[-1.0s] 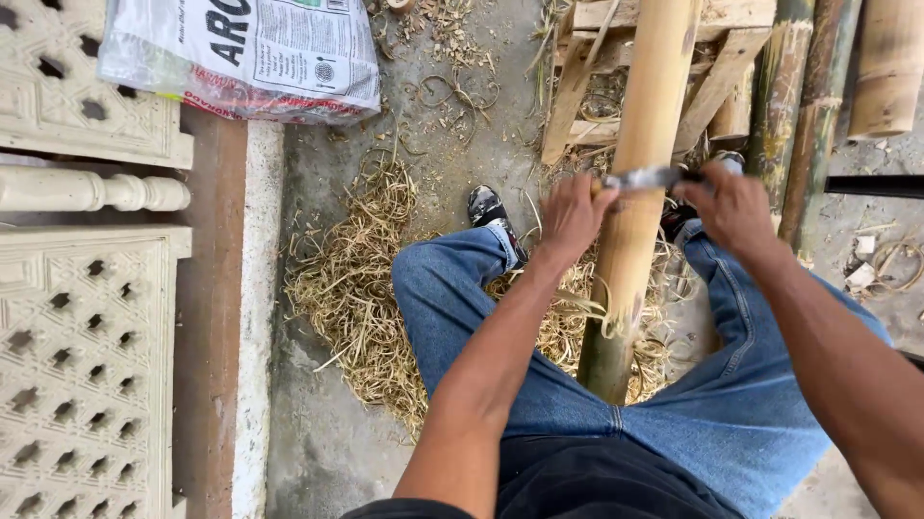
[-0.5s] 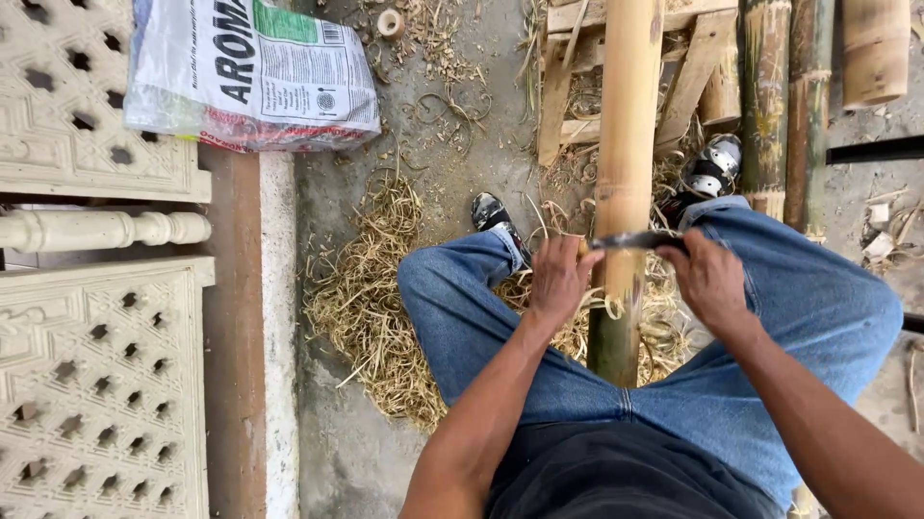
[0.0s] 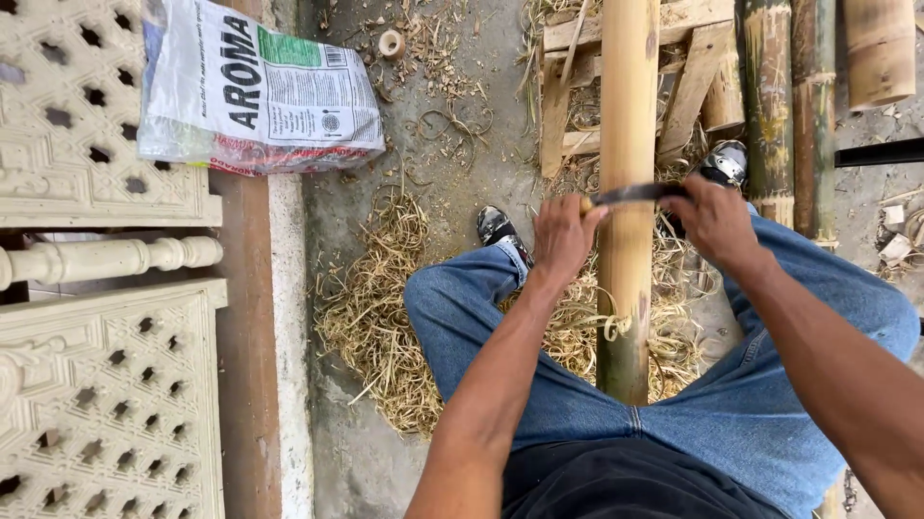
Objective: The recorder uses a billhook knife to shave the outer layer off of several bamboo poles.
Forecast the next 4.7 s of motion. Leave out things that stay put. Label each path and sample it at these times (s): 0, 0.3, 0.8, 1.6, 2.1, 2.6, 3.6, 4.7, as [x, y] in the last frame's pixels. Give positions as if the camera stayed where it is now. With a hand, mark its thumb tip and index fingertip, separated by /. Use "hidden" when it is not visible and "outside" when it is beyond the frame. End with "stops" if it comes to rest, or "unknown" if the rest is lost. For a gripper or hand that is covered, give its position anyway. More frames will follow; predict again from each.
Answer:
curved billhook knife: [630, 193] [636, 196] [636, 333] [619, 311] [617, 225] [613, 240] [414, 188] [464, 219]
partly shaved pale bamboo pole: [628, 159] [628, 159] [628, 159] [628, 159] [628, 159] [628, 159] [637, 165] [633, 131]
left hand: [605, 215]/[585, 218] [611, 217]/[587, 213] [609, 330]/[586, 327] [592, 315]/[582, 310] [591, 243]/[577, 240] [586, 255]/[569, 255] [460, 249]/[449, 249] [480, 263]/[463, 265]
right hand: [665, 204]/[681, 208] [667, 206]/[691, 210] [672, 333]/[684, 335] [664, 320]/[675, 324] [651, 231]/[676, 240] [652, 247]/[672, 257] [619, 332]/[622, 277] [653, 302]/[637, 307]

